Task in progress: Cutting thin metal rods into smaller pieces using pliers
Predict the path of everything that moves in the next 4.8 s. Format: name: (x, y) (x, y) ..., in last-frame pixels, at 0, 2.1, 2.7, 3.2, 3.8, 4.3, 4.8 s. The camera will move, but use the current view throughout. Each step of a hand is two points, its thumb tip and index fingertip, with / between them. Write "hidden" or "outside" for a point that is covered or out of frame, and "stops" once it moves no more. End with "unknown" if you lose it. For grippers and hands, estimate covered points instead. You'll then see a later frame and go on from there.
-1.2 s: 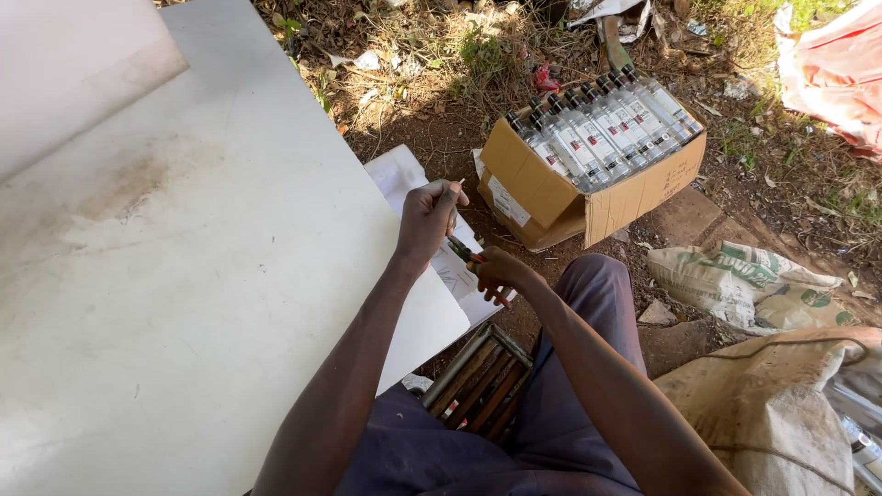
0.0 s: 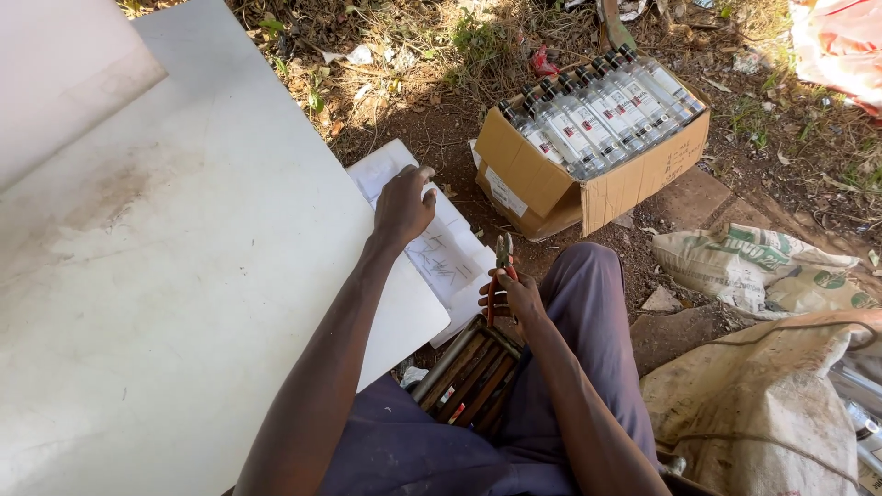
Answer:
long thin metal rod: hidden hidden hidden outside (184, 303) (217, 298) (226, 291)
left hand: (430, 188)/(431, 171) outside outside (80, 97)/(111, 102) (273, 273)/(272, 247) (406, 251)/(408, 249) (415, 230)/(414, 227)

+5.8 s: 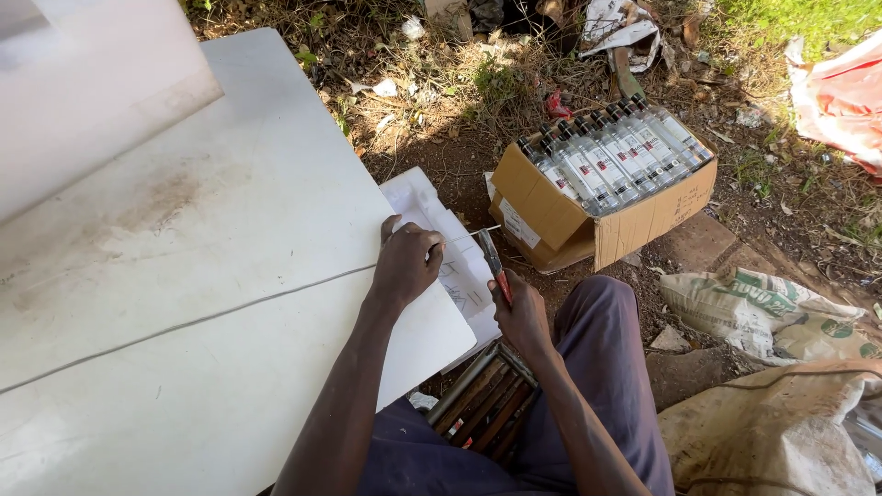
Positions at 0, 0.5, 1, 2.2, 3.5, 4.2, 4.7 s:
red-handled pliers: (495, 266) (491, 276) (491, 276) (497, 270) (487, 275) (468, 287) (494, 277)
long thin metal rod: (251, 303) (250, 309) (250, 308) (256, 298) (236, 323) (231, 333) (244, 330)
left hand: (440, 246)/(443, 243) (466, 245)/(467, 242) (465, 243)/(467, 243) (468, 240)/(463, 254) (458, 241)/(455, 253) (451, 235)/(456, 229) (446, 245)/(452, 246)
right hand: (491, 282)/(494, 285) (484, 291)/(486, 288) (483, 289)/(484, 310) (499, 302)/(496, 295) (488, 305)/(485, 305) (471, 306)/(469, 310) (487, 296)/(485, 302)

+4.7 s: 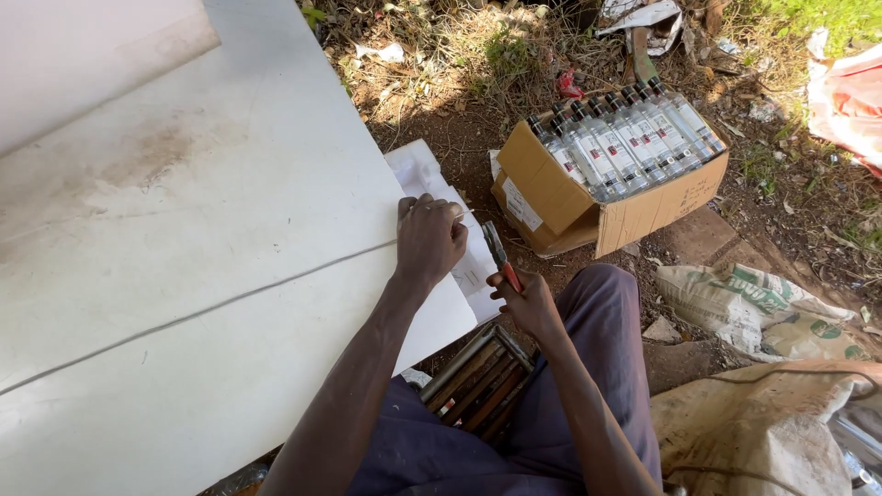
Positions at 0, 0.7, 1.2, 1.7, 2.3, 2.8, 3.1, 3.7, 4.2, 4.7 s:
red-handled pliers: (500, 258) (489, 256) (493, 265) (499, 268) (497, 227) (496, 233) (497, 233) (494, 231) (493, 227) (496, 223)
long thin metal rod: (240, 298) (255, 271) (255, 246) (260, 249) (280, 243) (273, 246) (269, 245) (274, 268) (270, 285) (265, 301)
left hand: (454, 222)/(460, 223) (467, 223)/(466, 230) (473, 229)/(468, 241) (479, 229)/(475, 237) (465, 198)/(469, 203) (475, 199)/(474, 201) (475, 198)/(474, 208) (465, 198)/(464, 214) stops
right hand: (492, 277)/(489, 282) (482, 271)/(488, 290) (487, 279)/(492, 300) (493, 279)/(494, 300) (489, 242)/(495, 261) (484, 245)/(497, 261) (489, 249)/(484, 268) (488, 242)/(500, 254) (492, 243)/(506, 244) (503, 241)/(511, 236)

